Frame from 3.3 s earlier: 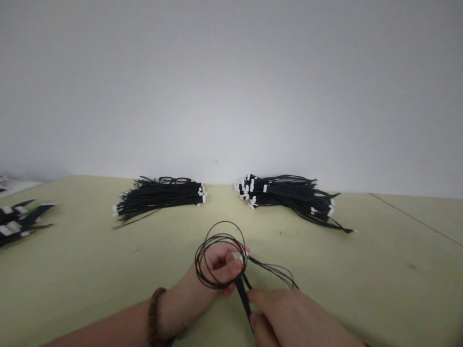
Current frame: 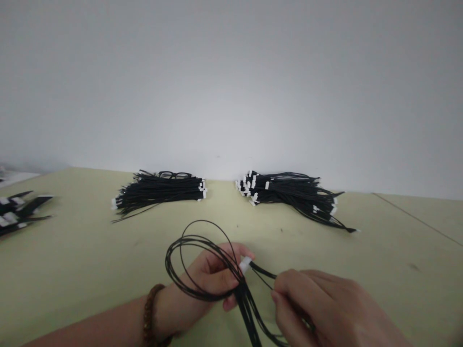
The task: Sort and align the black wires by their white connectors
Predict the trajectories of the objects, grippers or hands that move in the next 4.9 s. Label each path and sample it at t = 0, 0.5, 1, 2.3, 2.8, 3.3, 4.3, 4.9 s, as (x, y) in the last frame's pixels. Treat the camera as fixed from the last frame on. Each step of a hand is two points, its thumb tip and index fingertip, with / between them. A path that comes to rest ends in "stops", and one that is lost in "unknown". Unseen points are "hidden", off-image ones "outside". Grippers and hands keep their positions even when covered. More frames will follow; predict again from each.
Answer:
left hand: (248, 268)/(252, 266) (252, 274)/(254, 263) (247, 264)/(249, 256) (243, 270)/(251, 258) (247, 273)/(251, 262) (252, 277)/(254, 266) (250, 263)/(238, 274) (250, 270)/(251, 262)

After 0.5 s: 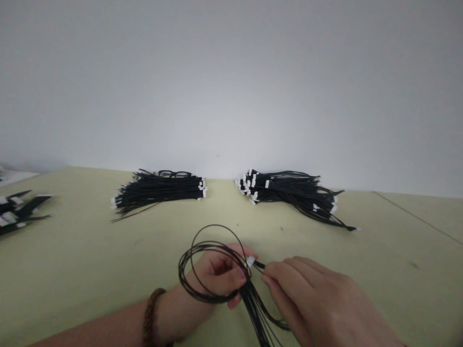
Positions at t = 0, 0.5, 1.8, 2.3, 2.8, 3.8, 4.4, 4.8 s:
looped black wire bundle with white connector: (246, 284) (244, 279) (240, 280) (241, 286) (245, 287) (241, 276) (242, 281) (243, 283)
left hand: (252, 273)/(254, 262) (247, 263)/(249, 255) (244, 270)/(251, 257) (248, 273)/(251, 261) (253, 276)/(254, 266) (250, 262)/(239, 273) (251, 270)/(251, 261) (250, 273)/(251, 263)
right hand: (275, 278)/(275, 301) (263, 304)/(262, 318) (280, 298)/(288, 317) (283, 300)/(292, 321) (278, 297)/(287, 313) (293, 326)/(286, 342) (264, 302)/(273, 336) (263, 299)/(277, 331)

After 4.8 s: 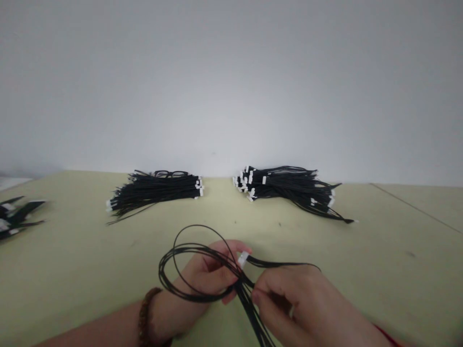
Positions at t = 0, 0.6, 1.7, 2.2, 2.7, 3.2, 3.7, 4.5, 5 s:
looped black wire bundle with white connector: (240, 280) (237, 273) (237, 274) (240, 281) (241, 275) (237, 271) (236, 273) stops
left hand: (246, 269)/(247, 259) (242, 259)/(247, 247) (241, 263)/(243, 250) (248, 267)/(246, 257) (246, 263)/(247, 253) (243, 254)/(244, 245) (242, 260)/(245, 246) (241, 261)/(243, 246) (238, 263)/(243, 248)
right hand: (261, 295)/(275, 326) (398, 189)/(382, 188) (273, 285)/(280, 304) (274, 274)/(277, 295) unknown

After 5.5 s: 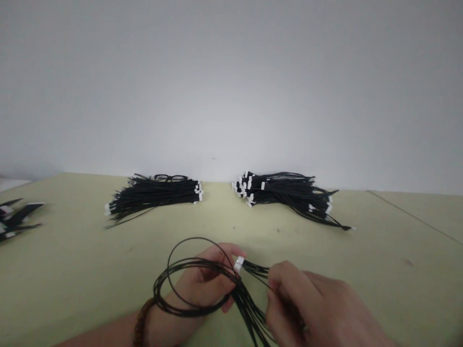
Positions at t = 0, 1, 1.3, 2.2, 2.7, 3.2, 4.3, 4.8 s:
looped black wire bundle with white connector: (237, 287) (235, 281) (232, 274) (233, 272) (235, 273) (233, 271) (233, 289) (238, 286)
left hand: (245, 271)/(243, 265) (240, 264)/(242, 254) (237, 259)/(236, 249) (241, 258)/(239, 249) (240, 258)/(236, 245) (239, 257)/(238, 246) (238, 273)/(240, 267) (245, 276)/(244, 267)
right hand: (278, 289)/(276, 309) (255, 262)/(255, 235) (288, 282)/(283, 296) unknown

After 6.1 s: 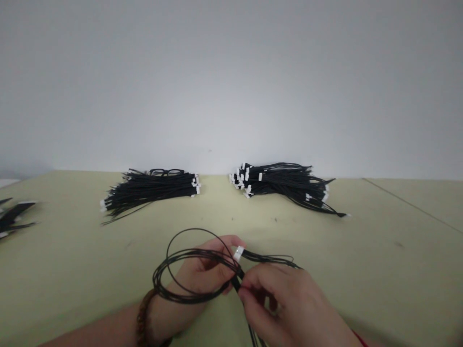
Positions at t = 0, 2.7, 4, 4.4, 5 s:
looped black wire bundle with white connector: (237, 276) (237, 271) (231, 264) (237, 275) (238, 277)
left hand: (241, 261)/(243, 249) (242, 260)/(241, 247) (236, 252)/(237, 240) (241, 262)/(242, 252) unknown

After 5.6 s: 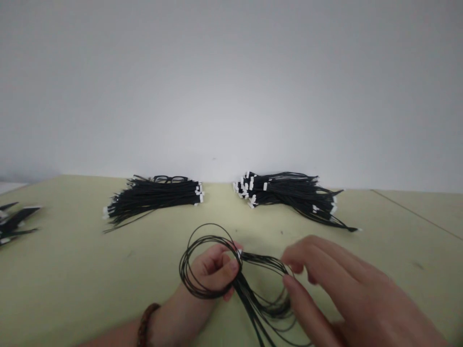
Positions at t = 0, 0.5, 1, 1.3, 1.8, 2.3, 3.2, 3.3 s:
looped black wire bundle with white connector: (239, 276) (241, 280) (239, 279) (241, 285) (241, 283) (242, 284) (239, 288) (239, 289)
left hand: (241, 263)/(240, 252) (244, 266)/(244, 255) (243, 265)/(242, 252) (246, 272)/(247, 259) (247, 272)/(245, 256) (245, 271)/(247, 256) (244, 276)/(246, 258) (245, 278)/(245, 261)
right hand: (292, 285)/(282, 288) (283, 325)/outside (281, 331)/outside (262, 305)/(272, 342) (278, 311)/(273, 325) (324, 230)/(287, 254) (278, 291)/(281, 316) (277, 289)/(280, 315)

